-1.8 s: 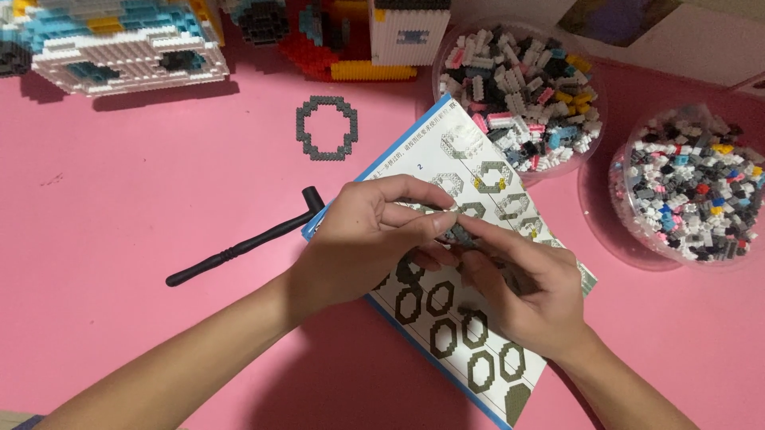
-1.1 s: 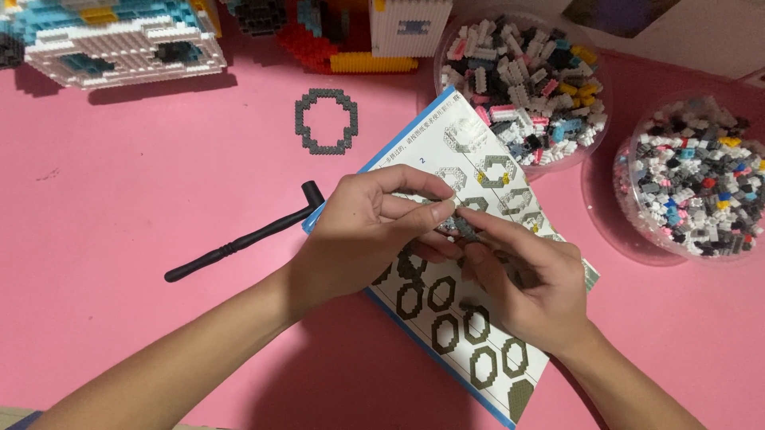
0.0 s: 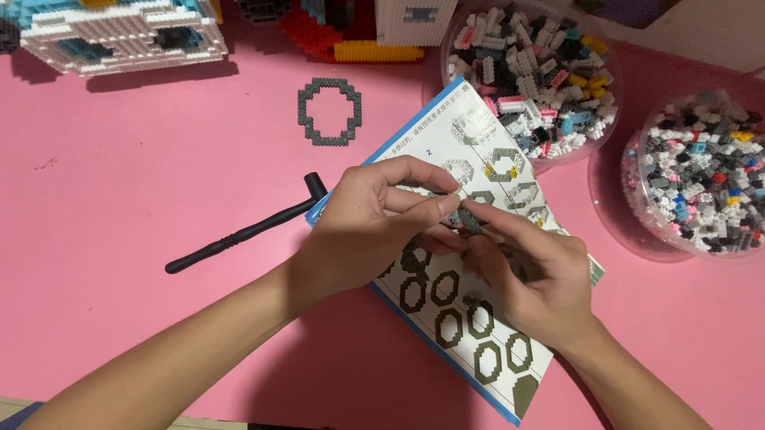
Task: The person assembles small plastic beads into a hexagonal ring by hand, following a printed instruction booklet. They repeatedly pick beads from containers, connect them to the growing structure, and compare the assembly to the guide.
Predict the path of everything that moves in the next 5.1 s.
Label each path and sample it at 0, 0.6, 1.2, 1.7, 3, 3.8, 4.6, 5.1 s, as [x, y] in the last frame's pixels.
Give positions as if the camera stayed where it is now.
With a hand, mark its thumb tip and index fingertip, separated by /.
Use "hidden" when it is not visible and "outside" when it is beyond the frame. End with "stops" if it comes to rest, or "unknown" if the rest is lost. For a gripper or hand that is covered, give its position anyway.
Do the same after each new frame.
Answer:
gray partial bead ring: [463, 220] [458, 220] [461, 219] [461, 220] [459, 229] [461, 221] [462, 221] [424, 213]
left hand: [457, 201]/[458, 195] [454, 199]/[453, 192] [457, 200]/[455, 192] [457, 202]/[455, 194] [460, 216]/[452, 200] [461, 212]/[458, 206] [461, 206]/[454, 201] [443, 183]/[455, 199]
right hand: [477, 239]/[471, 207] [473, 241]/[471, 208] [473, 240]/[473, 209] [472, 241]/[470, 209] [476, 247]/[464, 224] [477, 236]/[473, 237] [487, 234]/[487, 240] [490, 236]/[492, 238]

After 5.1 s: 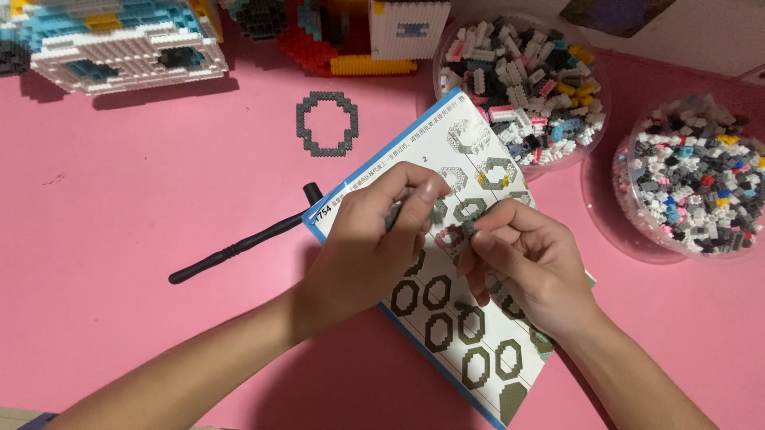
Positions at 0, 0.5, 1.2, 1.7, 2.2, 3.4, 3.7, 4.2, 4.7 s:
gray partial bead ring: [412, 217] [429, 225] [465, 230] [468, 224] [472, 233] [471, 234] [469, 234] stops
left hand: [429, 188]/[443, 203] [438, 184]/[455, 188] [468, 232]/[482, 229] [452, 223]/[461, 228] [462, 235]/[486, 242] [463, 235]/[485, 244] [461, 235]/[483, 245] [457, 234]/[477, 246] [460, 230]/[474, 245]
right hand: [479, 239]/[481, 241] [482, 238]/[458, 233] [486, 231]/[468, 235] [496, 236]/[486, 219] [501, 237]/[493, 235] [490, 236]/[491, 238] [489, 234]/[490, 236] [486, 238]/[486, 238] [475, 237]/[477, 242]

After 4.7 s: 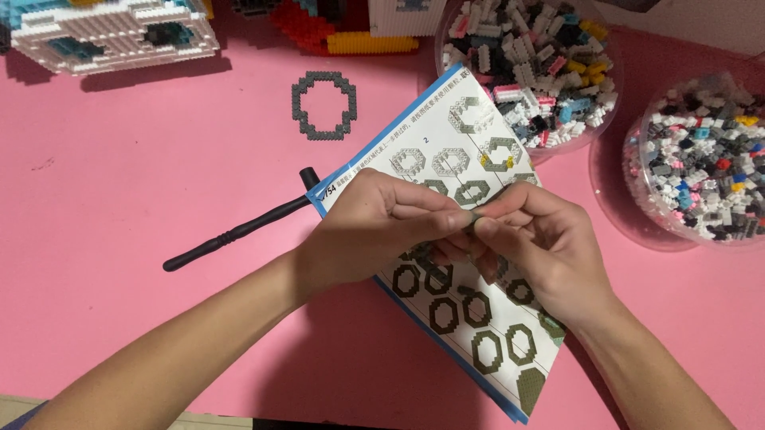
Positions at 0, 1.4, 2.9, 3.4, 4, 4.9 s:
gray partial bead ring: [470, 223] [471, 221] [460, 216] [473, 203] [482, 190] [493, 171]
left hand: [467, 219]/[481, 235] [463, 208]/[473, 244] [453, 203]/[466, 235] [462, 205]/[480, 225] [458, 200]/[469, 170] [406, 135]/[401, 118]
right hand: [481, 226]/[483, 232] [492, 217]/[491, 225] [473, 216]/[477, 221] [489, 208]/[491, 208] [511, 205]/[509, 215] [543, 185]/[541, 198]

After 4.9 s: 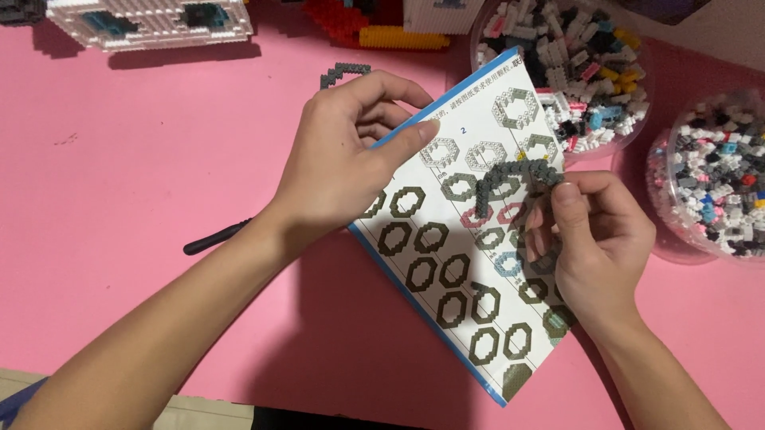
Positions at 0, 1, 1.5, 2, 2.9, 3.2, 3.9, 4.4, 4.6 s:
gray partial bead ring: [514, 171] [515, 165] [498, 233] [460, 177] [438, 156] [434, 155] [460, 163] [486, 204] [476, 177]
small gray bead piece: hidden hidden hidden hidden hidden hidden [547, 187] [540, 223] [550, 230]
left hand: [435, 130]/[430, 113] [427, 119]/[422, 101] [512, 247]/[496, 214] [468, 181]/[475, 187] [438, 157]/[446, 174] [440, 156]/[447, 173] [456, 165]/[469, 174] [459, 213]/[492, 209] [465, 169]/[468, 170]
right hand: [564, 187]/[560, 200] [566, 188]/[563, 186] [526, 235]/[518, 226] [576, 195]/[567, 199] [520, 91]/[513, 62] [514, 84]/[513, 68] [565, 207]/[554, 204] [546, 237]/[544, 233] [559, 241]/[550, 233]

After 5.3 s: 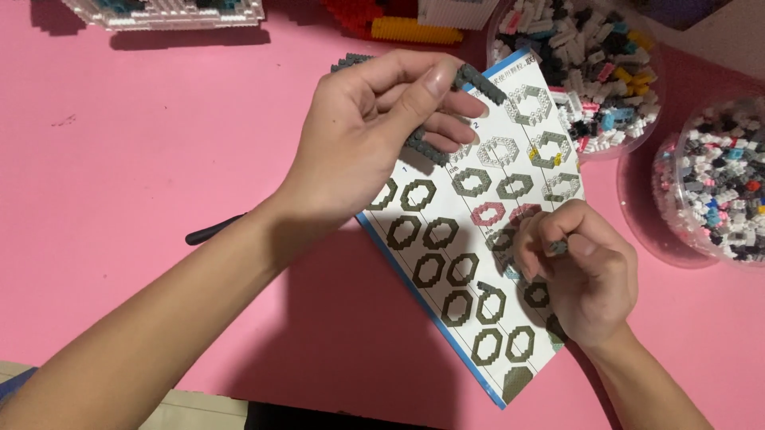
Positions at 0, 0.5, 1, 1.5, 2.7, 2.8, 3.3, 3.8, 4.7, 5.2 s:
gray partial bead ring: [460, 79] [459, 76] [459, 108] [492, 176] [507, 196] [508, 197] [472, 158] [429, 97] [501, 194] [502, 203]
small gray bead piece: [557, 247] [549, 238] [528, 217] [519, 211] [514, 209] [513, 210] [516, 209] [516, 211] [520, 220] [507, 216]
left hand: [445, 76]/[468, 72] [442, 73]/[466, 75] [453, 99]/[479, 89] [487, 169]/[502, 168] [504, 187]/[509, 219] [507, 188]/[508, 227] [484, 140]/[496, 164] [445, 48]/[463, 74] [504, 184]/[507, 220] [509, 193]/[515, 217]
right hand: [572, 241]/[553, 252] [568, 226]/[544, 251] [531, 228]/[533, 216] [530, 223]/[525, 211] [523, 219]/[520, 211] [521, 219]/[518, 213] [526, 218]/[524, 212] [527, 220]/[525, 214] [530, 226]/[524, 220] [519, 219]/[518, 217]

